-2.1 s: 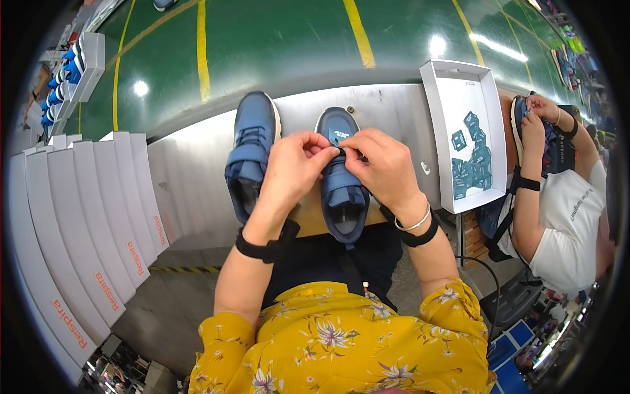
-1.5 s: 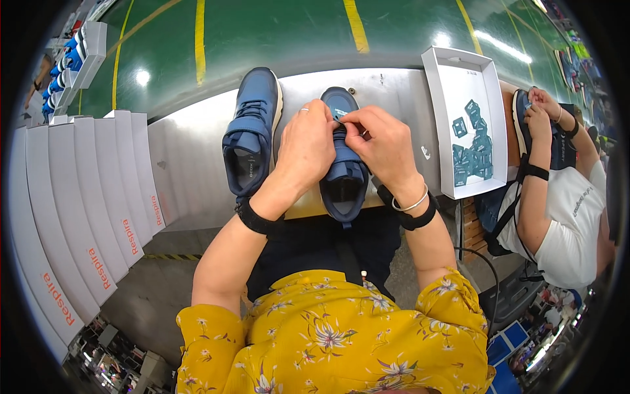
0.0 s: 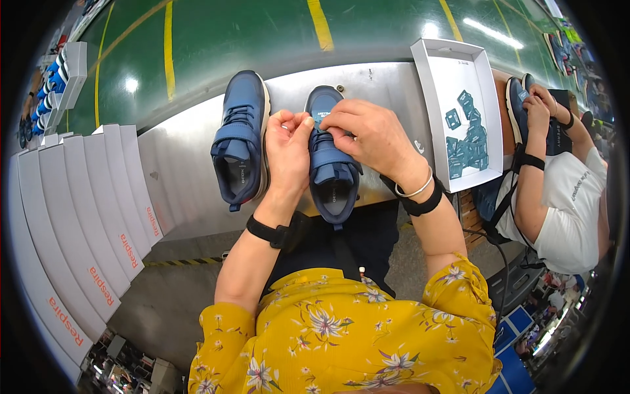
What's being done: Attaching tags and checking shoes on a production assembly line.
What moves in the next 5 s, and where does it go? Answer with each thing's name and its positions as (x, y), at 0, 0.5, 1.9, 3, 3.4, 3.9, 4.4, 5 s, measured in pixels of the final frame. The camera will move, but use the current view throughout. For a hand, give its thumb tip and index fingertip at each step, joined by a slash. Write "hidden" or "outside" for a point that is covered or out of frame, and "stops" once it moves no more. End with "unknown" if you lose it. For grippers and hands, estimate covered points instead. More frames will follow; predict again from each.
small teal tag: hidden hidden (448, 116) (407, 87) (214, 114) (236, 112) (241, 113) (239, 102)
left hand: (309, 118)/(295, 112) (308, 117)/(293, 113) (225, 153)/(223, 147) (234, 142)/(234, 133) (214, 119)/(214, 89) (220, 122)/(219, 110) (228, 130)/(232, 117) (230, 120)/(233, 105)
right hand: (335, 136)/(330, 127) (336, 137)/(330, 133) (455, 119)/(454, 108) (414, 93)/(410, 82) (219, 108)/(211, 85) (256, 103)/(247, 95) (258, 108)/(244, 93) (258, 104)/(248, 88)

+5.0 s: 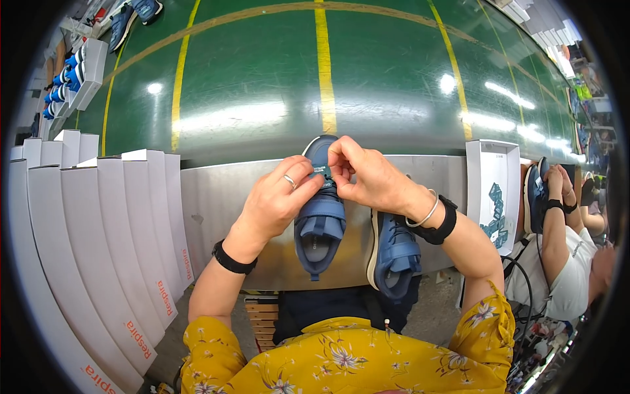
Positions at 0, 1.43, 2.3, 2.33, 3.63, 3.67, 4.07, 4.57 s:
blue sneaker with strap: (320, 209) (323, 211) (321, 212) (322, 213) (324, 223) (325, 223) (322, 221) (328, 217)
small teal tag: (321, 174) (330, 169) (337, 171) (337, 173) (342, 179) (342, 179) (338, 177) (338, 173)
left hand: (307, 189)/(317, 178) (323, 187)/(329, 178) (327, 183)/(325, 177) (328, 183)/(326, 176) (335, 186)/(331, 177) (334, 186)/(330, 176) (332, 177)/(333, 164) (327, 169)/(320, 155)
right hand: (338, 180)/(334, 163) (337, 193)/(342, 176) (341, 191)/(346, 179) stops

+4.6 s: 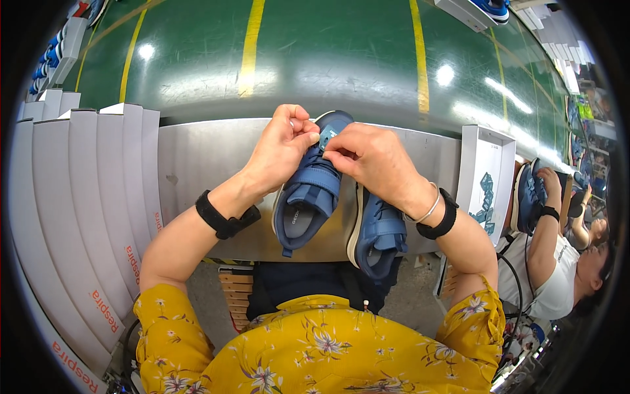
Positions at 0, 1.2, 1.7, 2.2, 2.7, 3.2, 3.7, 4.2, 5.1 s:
blue sneaker with strap: (379, 227) (379, 227) (379, 227) (379, 227) (379, 227) (379, 227) (382, 213) (373, 207) outside
blue sneaker with strap: (311, 184) (310, 183) (313, 185) (312, 182) (313, 182) (316, 183) (319, 183) (319, 183) outside
small teal tag: hidden hidden hidden (394, 191) (394, 191) (394, 191) (394, 191) (394, 191) outside
small teal tag: (327, 137) (326, 136) (332, 138) (336, 143) stops
left hand: (315, 133)/(308, 118) (314, 128)/(305, 115) (316, 142)/(313, 126) (325, 154)/(330, 142) (332, 158)/(330, 139) (330, 155)/(328, 138) (315, 244)/(318, 227) (327, 277)/(357, 261) outside
right hand: (333, 155)/(335, 148) (334, 159)/(330, 150) (334, 161)/(336, 154) (345, 152)/(345, 145) (347, 146)/(344, 138) (353, 153)/(346, 142) (394, 242)/(407, 192) (391, 224)/(392, 203) (395, 214)/(394, 209)

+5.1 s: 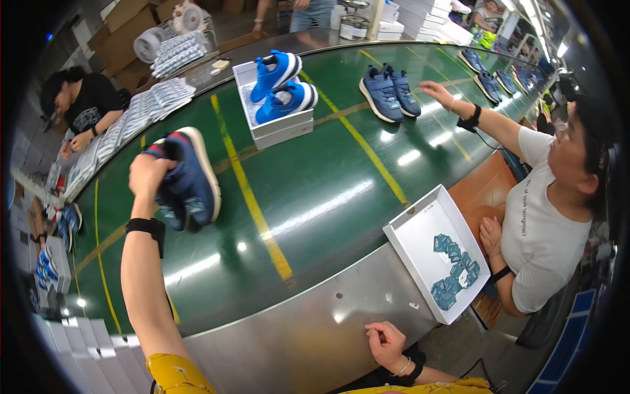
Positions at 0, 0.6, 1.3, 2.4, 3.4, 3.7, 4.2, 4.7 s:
blue sneaker with strap: (196, 175) (170, 177) (163, 184) (163, 184) hidden hidden hidden hidden
blue sneaker with strap: (167, 192) (151, 171) (141, 199) (141, 199) hidden hidden hidden hidden
small teal tag: (195, 206) (182, 199) (167, 190) hidden hidden hidden hidden hidden
left hand: (171, 166)/(159, 168) (153, 165)/(147, 157) (349, 316)/(336, 288) (346, 312)/(334, 284) (342, 313)/(331, 285) unknown
right hand: (373, 328)/(369, 326) (369, 332)/(365, 330) (371, 310)/(368, 308) (362, 311)/(359, 308) stops

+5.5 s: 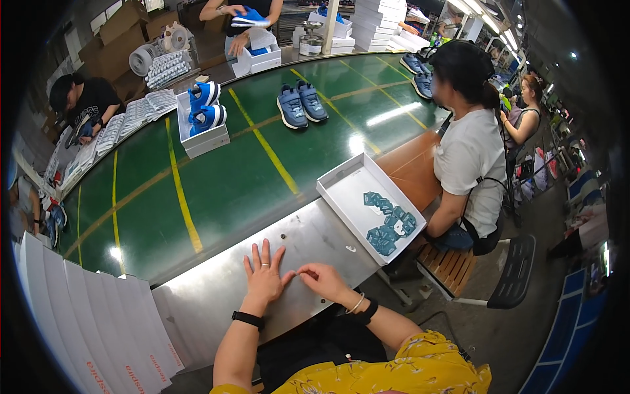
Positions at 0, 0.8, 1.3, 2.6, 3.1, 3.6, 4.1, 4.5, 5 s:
blue sneaker with strap: hidden (361, 134) (362, 141) (300, 257) stops
small teal tag: hidden hidden hidden hidden (389, 190) (394, 191) (386, 184) (368, 184) (291, 242)
right hand: (303, 277)/(300, 272) (368, 146)/(373, 126) (372, 141)/(383, 133) (384, 192)/(381, 186) (391, 197)/(389, 182) (388, 185)/(390, 183) (390, 177)/(390, 175) (374, 178)/(369, 176) (302, 229)/(296, 228)

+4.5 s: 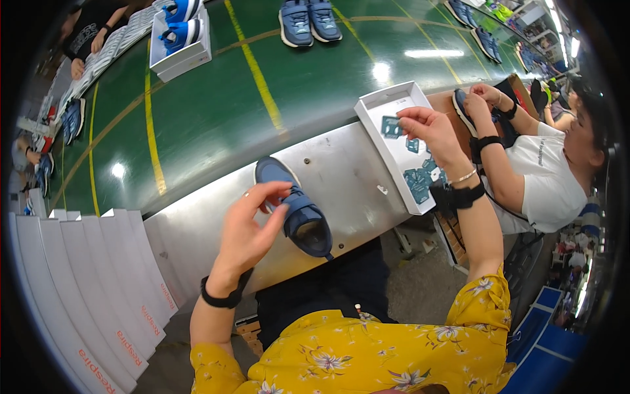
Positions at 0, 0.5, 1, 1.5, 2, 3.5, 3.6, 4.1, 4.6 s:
small teal tag: (392, 127) (284, 189) (280, 182) stops
left hand: (283, 212)/(290, 188) (275, 197)/(288, 187) (269, 199)/(271, 190) (273, 205)/(279, 191) (277, 198)/(282, 187) (282, 191)/(279, 192) (284, 189)/(281, 191) (279, 188)/(274, 185) (273, 191)/(262, 184)
right hand: (401, 123)/(396, 117) (300, 174)/(293, 170) (293, 178)/(278, 169) (295, 181)/(284, 171) (296, 183)/(290, 170) (296, 188)/(291, 181) (295, 187)/(291, 181) (294, 184)/(290, 178) (298, 189)/(289, 185)

